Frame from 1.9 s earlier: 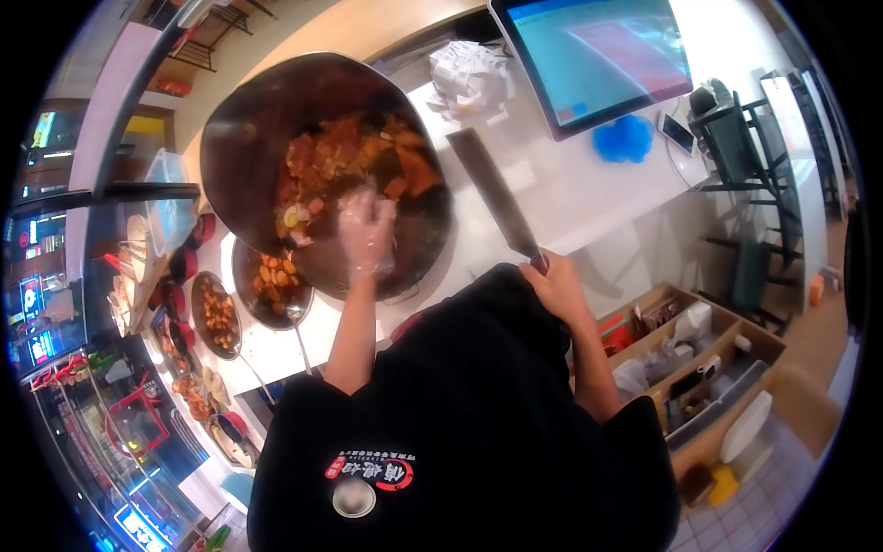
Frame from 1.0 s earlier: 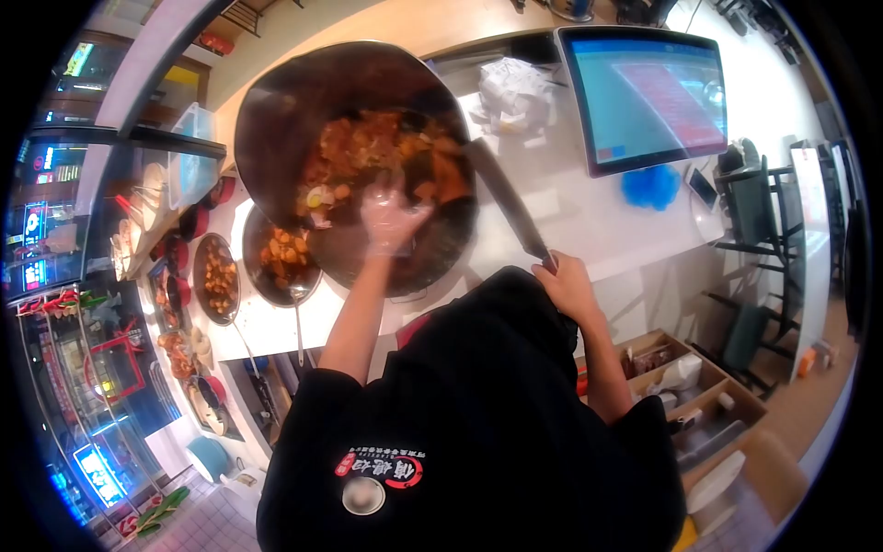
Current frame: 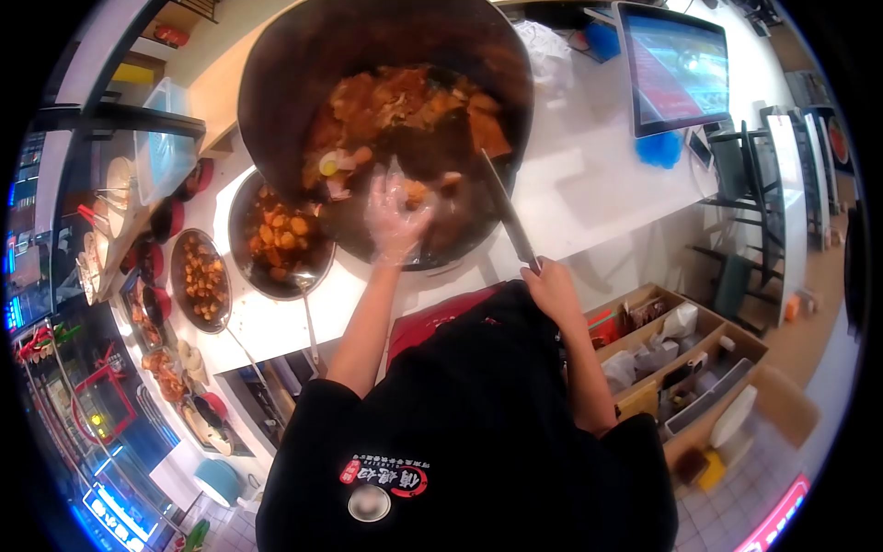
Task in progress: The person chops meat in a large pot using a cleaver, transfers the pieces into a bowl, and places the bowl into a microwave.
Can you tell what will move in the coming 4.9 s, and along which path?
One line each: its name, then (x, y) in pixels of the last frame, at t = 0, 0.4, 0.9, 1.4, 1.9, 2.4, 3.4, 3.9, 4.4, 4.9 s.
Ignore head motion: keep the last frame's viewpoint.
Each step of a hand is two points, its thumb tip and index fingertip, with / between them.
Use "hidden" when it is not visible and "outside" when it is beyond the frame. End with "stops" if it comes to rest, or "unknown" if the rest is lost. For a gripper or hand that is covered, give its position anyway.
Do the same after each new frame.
cleaver with red handle: (508, 214) (465, 232) (469, 220) (476, 213) (475, 193) (475, 191) (480, 194) (479, 192) (487, 209) (446, 247)
chopped meat pieces: (418, 193) (410, 199) (426, 186) (444, 184) (431, 174) (431, 174) (450, 174) (441, 180) (461, 171) (416, 203)
left hand: (429, 202)/(405, 178) (396, 196)/(380, 174) (440, 206)/(419, 174) (458, 181)/(451, 168) (377, 152)/(368, 150) (383, 149)/(378, 147) (426, 167)/(419, 154) (425, 177)/(405, 158) (486, 181)/(472, 158) (433, 220)/(415, 201)
right hand: (525, 268)/(535, 275) (474, 279)/(483, 292) (479, 262)/(493, 271) (487, 257)/(502, 264) (497, 233)/(511, 236) (499, 235)/(511, 236) (500, 233)/(515, 236) (500, 232)/(514, 235) (495, 240)/(507, 242) (456, 281)/(478, 284)

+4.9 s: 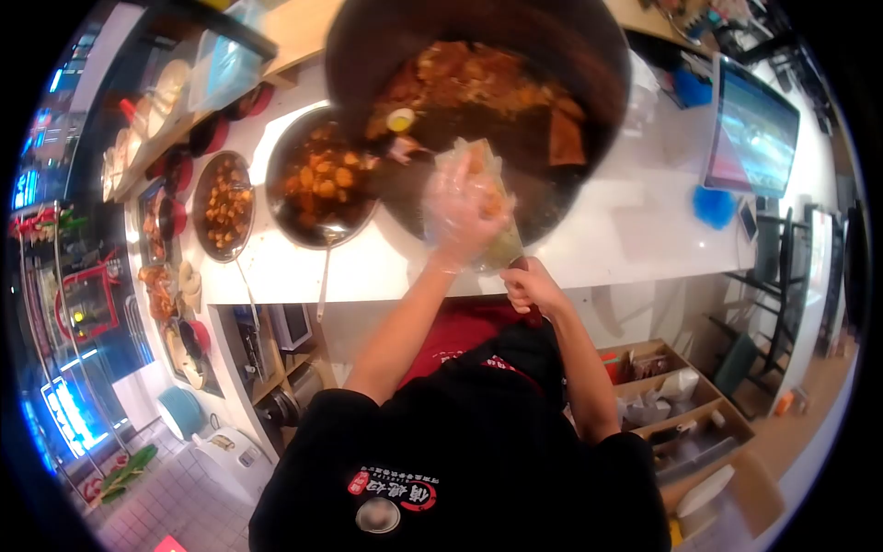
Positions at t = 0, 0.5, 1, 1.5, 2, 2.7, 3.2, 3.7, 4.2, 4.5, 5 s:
cleaver with red handle: (499, 237) (374, 309) (310, 382) (241, 394) (208, 362) (180, 284) (174, 212) (183, 207) (185, 249) (209, 291) (247, 337)
chopped meat pieces: (481, 184) (344, 262) (275, 352) (223, 371) (193, 339) (180, 245) (182, 164) (201, 137) (201, 137) (203, 138) (194, 179)
black and red bowl: (208, 134) (208, 134) (208, 134) (208, 134) (208, 134) (208, 134) (208, 134) (208, 134) (208, 134) (210, 133) (201, 173)
left hand: (499, 205)/(487, 179) (343, 287)/(311, 268) (265, 372)/(237, 364) (209, 391)/(190, 385) (175, 353)/(160, 345) (165, 261)/(154, 247) (164, 177)/(160, 167) (175, 133)/(193, 126) (170, 166)/(168, 148) (198, 159)/(198, 161) (185, 196)/(193, 199)
right hand: (500, 275)/(521, 284) (384, 339)/(405, 348) (325, 402)/(338, 404) (252, 415)/(257, 418) (215, 381)/(220, 384) (179, 302)/(182, 310) (170, 226)/(171, 232) (180, 230)/(179, 239) (182, 283)/(184, 295) (202, 318)/(203, 331) (237, 355)/(236, 366)

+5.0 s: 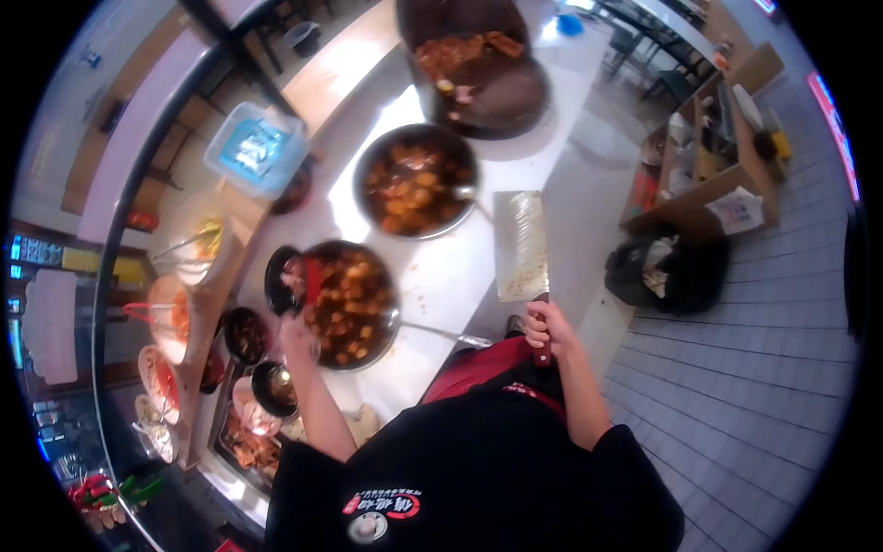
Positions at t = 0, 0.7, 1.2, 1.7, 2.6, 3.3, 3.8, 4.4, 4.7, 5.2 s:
cleaver with red handle: (523, 259) (526, 107) (521, 104) (522, 104) hidden hidden hidden hidden hidden hidden
chopped meat pieces: (292, 279) (530, 276) (543, 314) (564, 378) (534, 346) (503, 346) (466, 321) (451, 336) (451, 336) hidden
black and red bowl: (291, 280) (524, 286) (544, 325) (572, 381) (537, 346) (505, 346) (466, 322) (455, 339) (455, 339) hidden
microwave door: hidden hidden hidden hidden (453, 296) (456, 322) (469, 353) (469, 353) (470, 360) (449, 293)
left hand: (292, 310)/(304, 306) (538, 324)/(515, 317) (568, 363)/(538, 361) (580, 409)/(559, 410) (549, 356)/(534, 357) (522, 341)/(507, 345) (463, 318)/(457, 321) (540, 334)/(534, 351) (569, 323)/(550, 325) (560, 335)/(539, 338)
right hand: (530, 302)/(540, 313) (541, 119)/(545, 132) (540, 100)/(537, 125) (607, 212)/(608, 217) (456, 272)/(460, 267) (539, 333)/(540, 334) (560, 324)/(562, 323) (497, 307)/(496, 310) (501, 373)/(500, 374) (500, 305)/(500, 307)

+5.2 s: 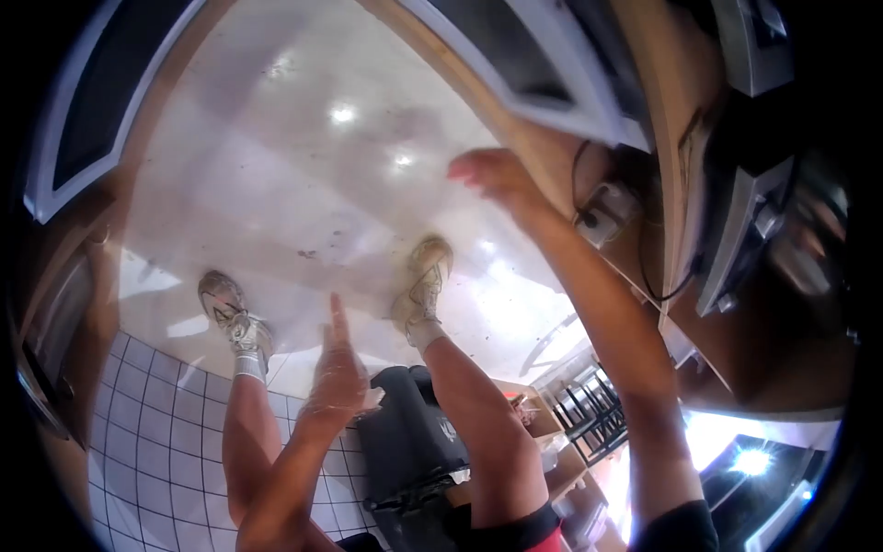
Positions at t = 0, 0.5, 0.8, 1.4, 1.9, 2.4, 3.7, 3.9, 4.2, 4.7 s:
left hand: (358, 367)/(344, 296) (348, 368)/(330, 308) (349, 367)/(331, 307) (347, 358)/(330, 299) (256, 287)/(217, 261) (266, 269)/(257, 258) (280, 393)/(270, 377) (274, 393)/(262, 378) (285, 410)/(280, 386) (270, 391)/(268, 365)
right hand: (472, 174)/(457, 170) (561, 110)/(548, 113) (562, 111)/(547, 115) (505, 138)/(489, 139) (310, 366)/(309, 362) (449, 260)/(449, 262) (563, 109)/(551, 108) (565, 109)/(552, 106) (565, 114)/(551, 111) (570, 119)/(546, 109)

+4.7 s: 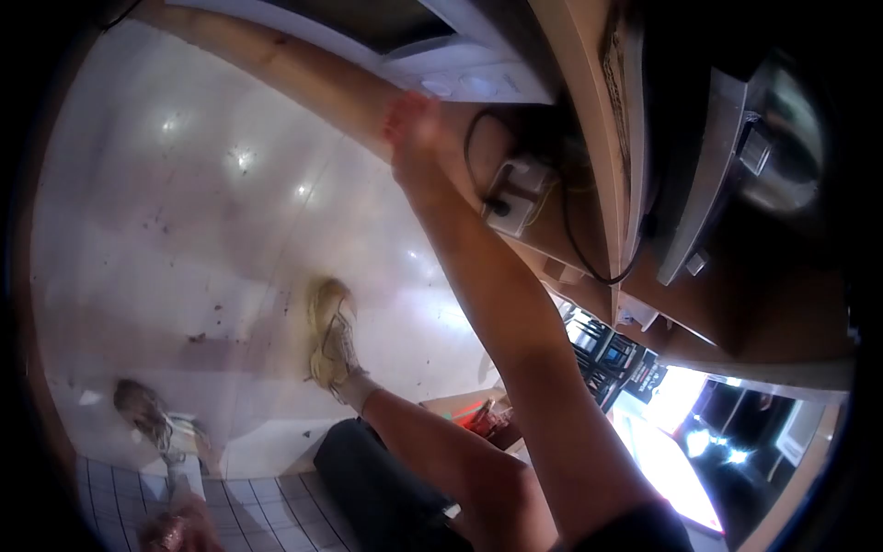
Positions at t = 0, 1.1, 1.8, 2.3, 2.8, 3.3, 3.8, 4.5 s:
left hand: (190, 518)/(179, 490) (176, 522)/(151, 481) unknown
right hand: (439, 94)/(408, 92) (303, 286)/(288, 310) outside (638, 544)/(632, 548) unknown

